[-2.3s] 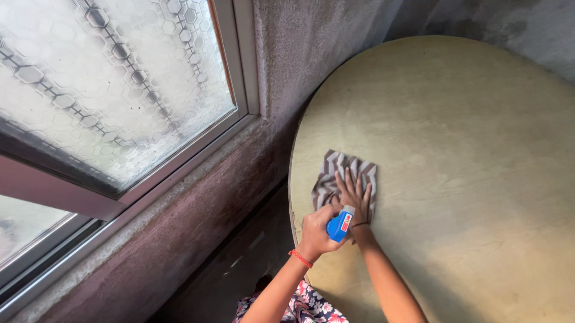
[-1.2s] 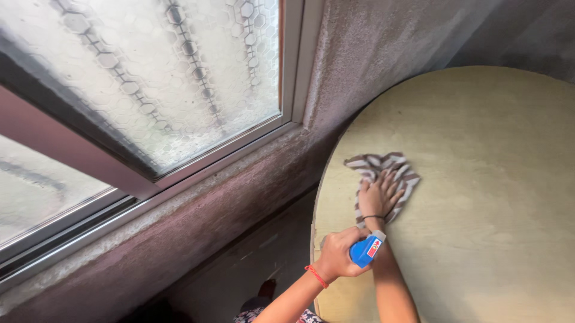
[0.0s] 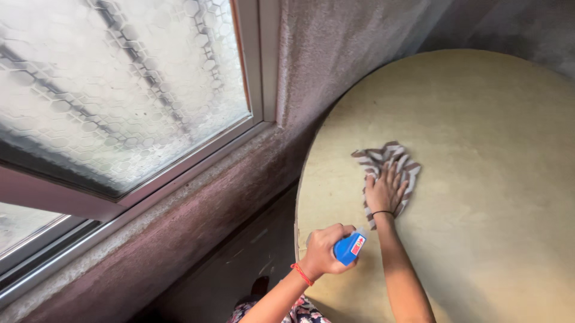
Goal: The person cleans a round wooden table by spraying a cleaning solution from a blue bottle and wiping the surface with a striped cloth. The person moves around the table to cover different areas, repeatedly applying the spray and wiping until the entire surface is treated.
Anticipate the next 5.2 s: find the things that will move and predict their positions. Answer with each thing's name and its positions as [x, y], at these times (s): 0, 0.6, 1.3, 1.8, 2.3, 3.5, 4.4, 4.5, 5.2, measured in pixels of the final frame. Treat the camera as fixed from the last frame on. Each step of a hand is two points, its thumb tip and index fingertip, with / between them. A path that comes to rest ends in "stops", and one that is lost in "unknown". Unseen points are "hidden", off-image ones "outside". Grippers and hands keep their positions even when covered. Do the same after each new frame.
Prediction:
spray bottle with blue trigger head: [348, 249] [344, 254] [345, 251] [340, 283] outside outside outside outside outside
brown and white striped cloth: [387, 178] [375, 237] [390, 229] [380, 230] [379, 266] outside outside outside outside
left hand: [355, 253]/[353, 234] [353, 262]/[351, 239] [356, 258]/[351, 237] [358, 288]/[347, 265] outside outside outside outside outside
right hand: [369, 177]/[388, 163] [356, 252]/[365, 227] [373, 240]/[382, 213] [368, 242]/[372, 213] [362, 273]/[374, 249] outside outside outside outside

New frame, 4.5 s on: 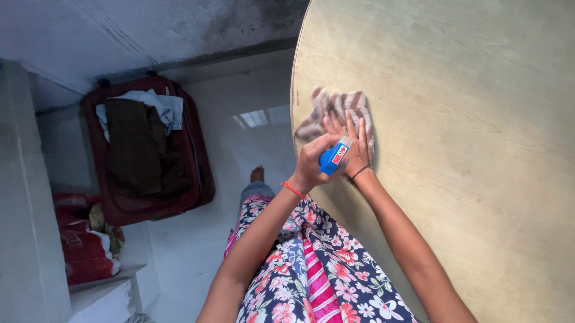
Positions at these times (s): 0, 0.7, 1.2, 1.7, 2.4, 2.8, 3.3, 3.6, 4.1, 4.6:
spray bottle with blue trigger head: [333, 158] [334, 169] [325, 148] [327, 131] [328, 68] [319, 47] [322, 63] [317, 86] [328, 108] [329, 134]
brown and white striped cloth: [339, 126] [340, 95] [332, 73] [320, 57] outside outside [295, 12] [297, 44] [304, 54] [327, 83]
left hand: [347, 159]/[341, 141] [344, 171]/[343, 152] [333, 150]/[330, 128] [334, 137]/[332, 111] [335, 73]/[338, 48] [323, 52]/[327, 26] [326, 70]/[329, 44] [324, 91]/[327, 66] [333, 114]/[333, 88] [335, 139]/[333, 113]
right hand: [329, 143]/[329, 117] [331, 113]/[332, 83] [315, 90]/[326, 57] [303, 72]/[305, 37] [303, 3]/[308, 1] outside [289, 33]/[288, 31] [288, 66]/[284, 63] [297, 71]/[288, 62] [313, 111]/[309, 90]

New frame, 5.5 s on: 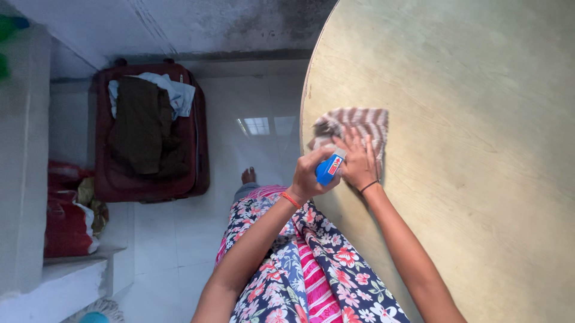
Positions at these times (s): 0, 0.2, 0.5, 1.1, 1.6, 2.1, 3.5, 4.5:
spray bottle with blue trigger head: [328, 170] [330, 170] [332, 171] [333, 182] [331, 191] [333, 188] [296, 175] [303, 187]
brown and white striped cloth: [352, 140] [359, 138] [356, 142] [345, 121] [333, 98] [324, 118] [330, 144] [361, 122]
left hand: [341, 170]/[335, 152] [342, 170]/[339, 154] [344, 171]/[341, 155] [347, 181]/[342, 167] [341, 188]/[337, 171] [344, 188]/[340, 170] [312, 174]/[308, 165] [319, 183]/[315, 171]
right hand: [336, 156]/[333, 133] [336, 157]/[336, 137] [330, 158]/[330, 136] [310, 135]/[320, 109] [303, 112]/[303, 92] [301, 139]/[302, 128] [313, 167]/[313, 151] [339, 129]/[349, 114]

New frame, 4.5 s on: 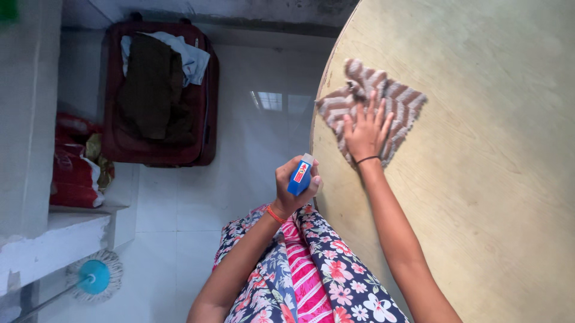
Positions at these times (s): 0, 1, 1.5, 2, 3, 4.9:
spray bottle with blue trigger head: [300, 178] [322, 132] [317, 134] [323, 130] [272, 155] hidden
brown and white striped cloth: [371, 111] [349, 59] [349, 40] [340, 74] [323, 142] [364, 193]
left hand: [317, 175]/[314, 163] [334, 132]/[327, 112] [330, 129]/[323, 109] [331, 132]/[322, 106] [286, 148]/[275, 135] unknown
right hand: [346, 117]/[360, 101] [318, 68]/[327, 51] [323, 41]/[327, 25] unknown

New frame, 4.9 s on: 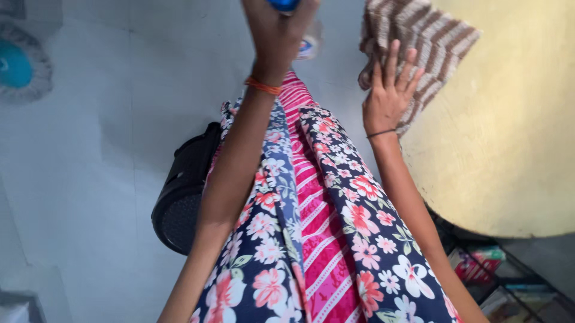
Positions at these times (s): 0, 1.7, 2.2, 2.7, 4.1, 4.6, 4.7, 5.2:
spray bottle with blue trigger head: hidden outside outside outside [357, 49] [409, 132] [416, 143] [446, 163]
brown and white striped cloth: [411, 54] hidden outside hidden [414, 118] [424, 179] [428, 188] [462, 204]

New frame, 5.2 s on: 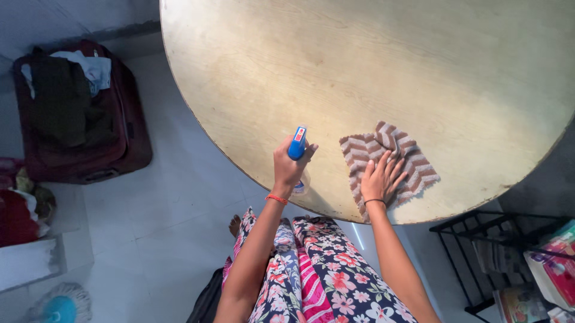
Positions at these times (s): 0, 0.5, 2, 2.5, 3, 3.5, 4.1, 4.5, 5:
spray bottle with blue trigger head: [297, 148] [325, 165] [340, 160] [339, 157] [339, 159] [331, 158] [328, 156] [339, 154] [341, 151]
brown and white striped cloth: [387, 168] [354, 103] [351, 113] [374, 116] [375, 104] [358, 95] [398, 106] [370, 128] [362, 126]
left hand: [316, 146]/[305, 149] [337, 157]/[326, 151] [352, 154]/[342, 143] [351, 152]/[340, 140] [352, 155]/[341, 142] [343, 154]/[333, 143] [341, 151]/[330, 139] [352, 151]/[342, 137] [354, 152]/[344, 139]
right hand: [369, 161]/[390, 149] [327, 113]/[339, 89] [331, 123]/[334, 103] [350, 123]/[358, 103] [350, 109]/[358, 89] [331, 101]/[342, 80] [373, 111]/[381, 91] [354, 142]/[354, 120] [347, 137]/[348, 115]

